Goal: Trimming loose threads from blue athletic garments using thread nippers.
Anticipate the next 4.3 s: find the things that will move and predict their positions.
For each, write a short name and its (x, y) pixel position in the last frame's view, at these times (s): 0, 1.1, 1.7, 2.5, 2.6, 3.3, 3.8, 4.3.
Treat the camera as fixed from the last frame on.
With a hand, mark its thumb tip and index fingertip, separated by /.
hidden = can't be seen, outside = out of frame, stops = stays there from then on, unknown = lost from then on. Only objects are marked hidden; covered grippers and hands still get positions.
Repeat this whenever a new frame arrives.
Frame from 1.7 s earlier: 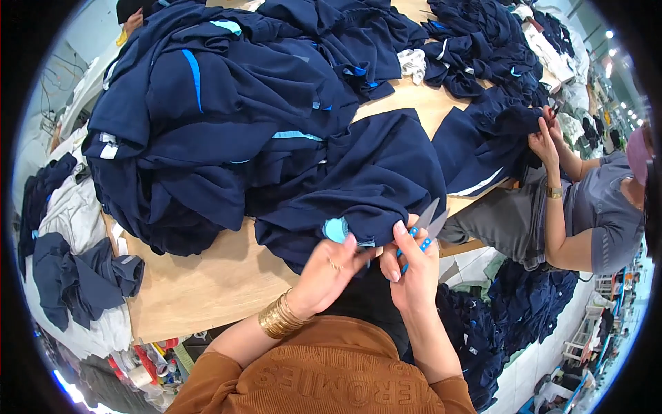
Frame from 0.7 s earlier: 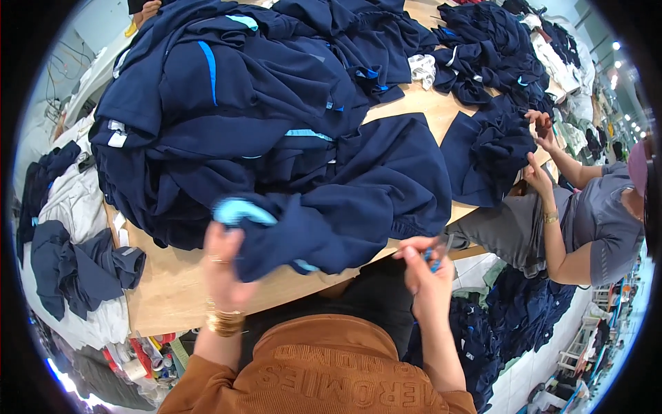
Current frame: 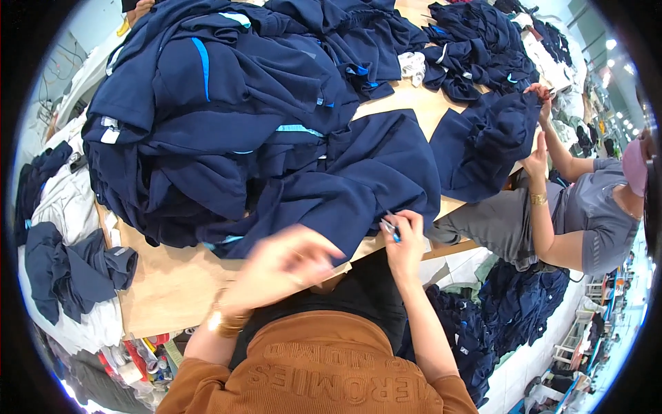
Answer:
blue-handled thread nippers: (392, 230) (439, 250) (443, 265) (413, 253) (427, 241) (400, 274) (417, 296) (429, 241)
navy athletic pants with light blue trim: (346, 191) (352, 187) (349, 197) (348, 199) (348, 205) (349, 215) (351, 236) (357, 258)
left hand: (321, 266)/(323, 250) (318, 189)/(343, 186) (358, 235)/(357, 221) (365, 266)/(361, 251) (371, 279)/(371, 260) (347, 333)/(357, 316) (343, 167)/(340, 154) (386, 242)/(382, 229)
right hand: (387, 227)/(393, 220) (417, 238)/(430, 227) (400, 256)/(415, 238) (392, 248)/(401, 232) (399, 235)/(406, 230) (392, 281)/(399, 271) (415, 306)/(418, 297) (403, 244)/(410, 237)

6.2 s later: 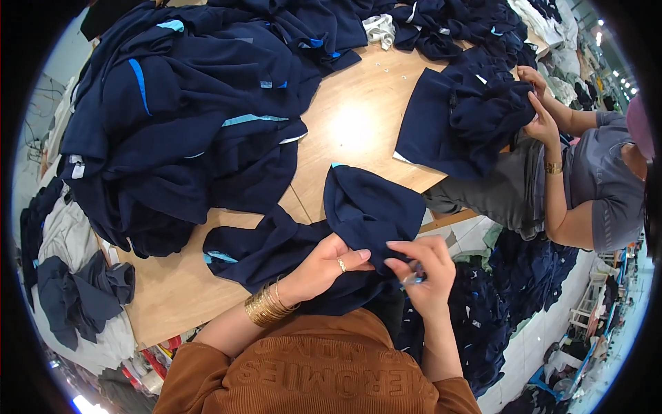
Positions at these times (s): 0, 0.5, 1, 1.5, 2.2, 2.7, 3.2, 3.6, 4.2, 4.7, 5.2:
blue-handled thread nippers: (414, 274) (421, 262) (412, 257) (415, 258) (418, 260) (407, 266) (410, 266) (408, 263) (414, 262) (411, 262) (436, 257)
left hand: (366, 252)/(377, 237) (369, 250)/(378, 240) (369, 244)/(378, 242) stops

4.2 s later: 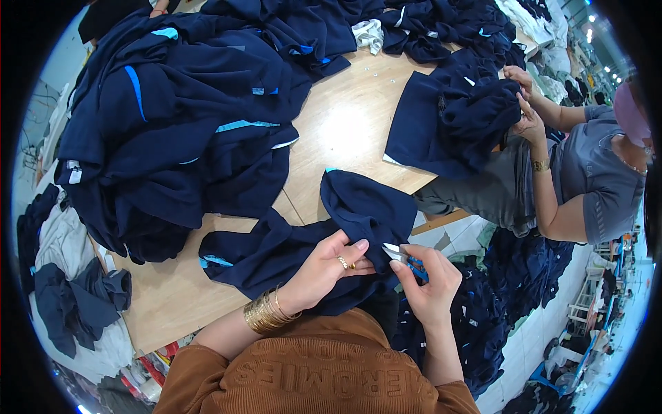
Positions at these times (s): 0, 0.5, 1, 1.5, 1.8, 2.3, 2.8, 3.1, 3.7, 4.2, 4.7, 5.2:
blue-handled thread nippers: (407, 261) (404, 261) (428, 255) (419, 225) (357, 199) (470, 233) (443, 235) (431, 222) (442, 264) (433, 267) (424, 266) (420, 259)
navy athletic pants with light blue trim: (329, 234) (331, 234) (332, 234) (335, 256) (322, 250) (335, 263) (327, 279) (314, 269) (304, 254) (306, 253) stops
left hand: (364, 240)/(373, 243) (366, 243)/(376, 241) (364, 244)/(374, 240) (332, 229)/(326, 239) (326, 187)/(323, 178) (347, 223)/(353, 223) (386, 260)/(377, 263) (378, 231)/(389, 234) (384, 244)/(390, 226) (393, 251)/(398, 229) (392, 247)/(395, 233) (395, 241)/(398, 233)
right hand: (393, 261)/(407, 251) (390, 259)/(404, 249) (397, 252)/(407, 232) (401, 217)/(409, 210) (355, 201)/(364, 193) (448, 220)/(446, 219) (412, 233)/(410, 234) (410, 213)/(411, 209) (409, 252)/(420, 237) (406, 266)/(410, 260) (408, 267)/(423, 260) (404, 260)/(420, 254)

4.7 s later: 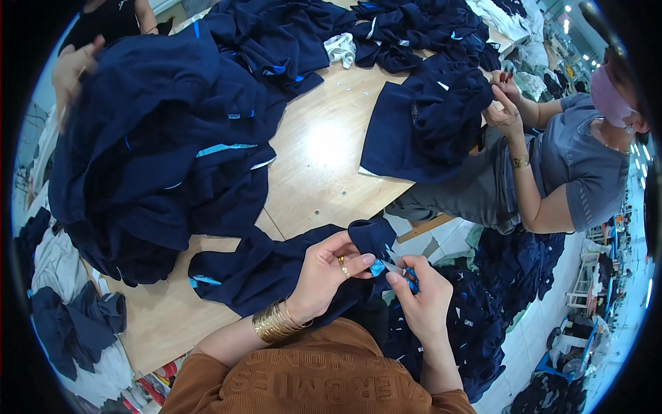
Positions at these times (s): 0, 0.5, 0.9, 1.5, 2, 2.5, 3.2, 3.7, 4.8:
blue-handled thread nippers: (403, 272) (399, 266) (412, 265) (406, 263) (405, 261) (382, 257) (364, 233) (191, 159) (228, 164)
navy athletic pants with light blue trim: (288, 267) (288, 264) (272, 272) (267, 271) (264, 270) (300, 279) (290, 279) (267, 286) (267, 286)
navy athletic pants with bright blue pocket trim: (140, 93) (140, 93) (140, 93) (140, 93) (140, 93) (140, 93) (140, 93) (69, 148) (103, 155)
left hand: (370, 257)/(372, 243) (372, 250)/(374, 242) (382, 253)/(387, 241) (378, 251)/(385, 235) (377, 248)/(376, 248) (314, 219)/(317, 213) (106, 196)/(84, 160) (112, 254)/(98, 229) (137, 257)/(116, 252)
right hand: (388, 275)/(403, 266) (384, 268)/(399, 261) (400, 265)/(407, 256) (395, 261)/(401, 253) (395, 260)/(401, 251) (370, 256)/(379, 243) (347, 229)/(352, 221) (197, 158)/(171, 126) (233, 169)/(219, 144)

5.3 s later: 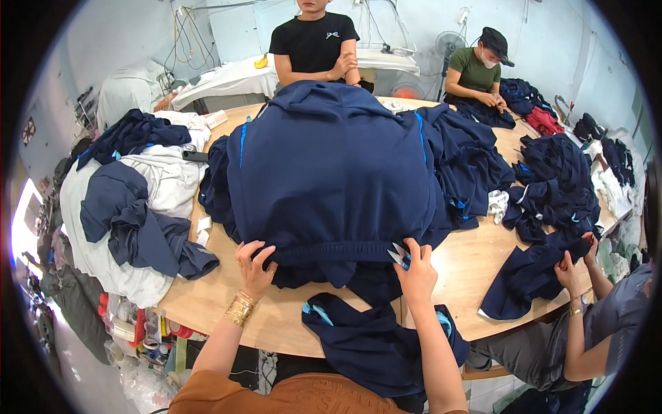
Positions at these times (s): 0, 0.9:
blue-handled thread nippers: (401, 258) (436, 315)
navy athletic pants with bright blue pocket trim: (329, 181) (343, 184)
left hand: (272, 261)/(272, 248) (294, 223)/(283, 188)
right hand: (398, 264)/(408, 241) (433, 311)/(441, 296)

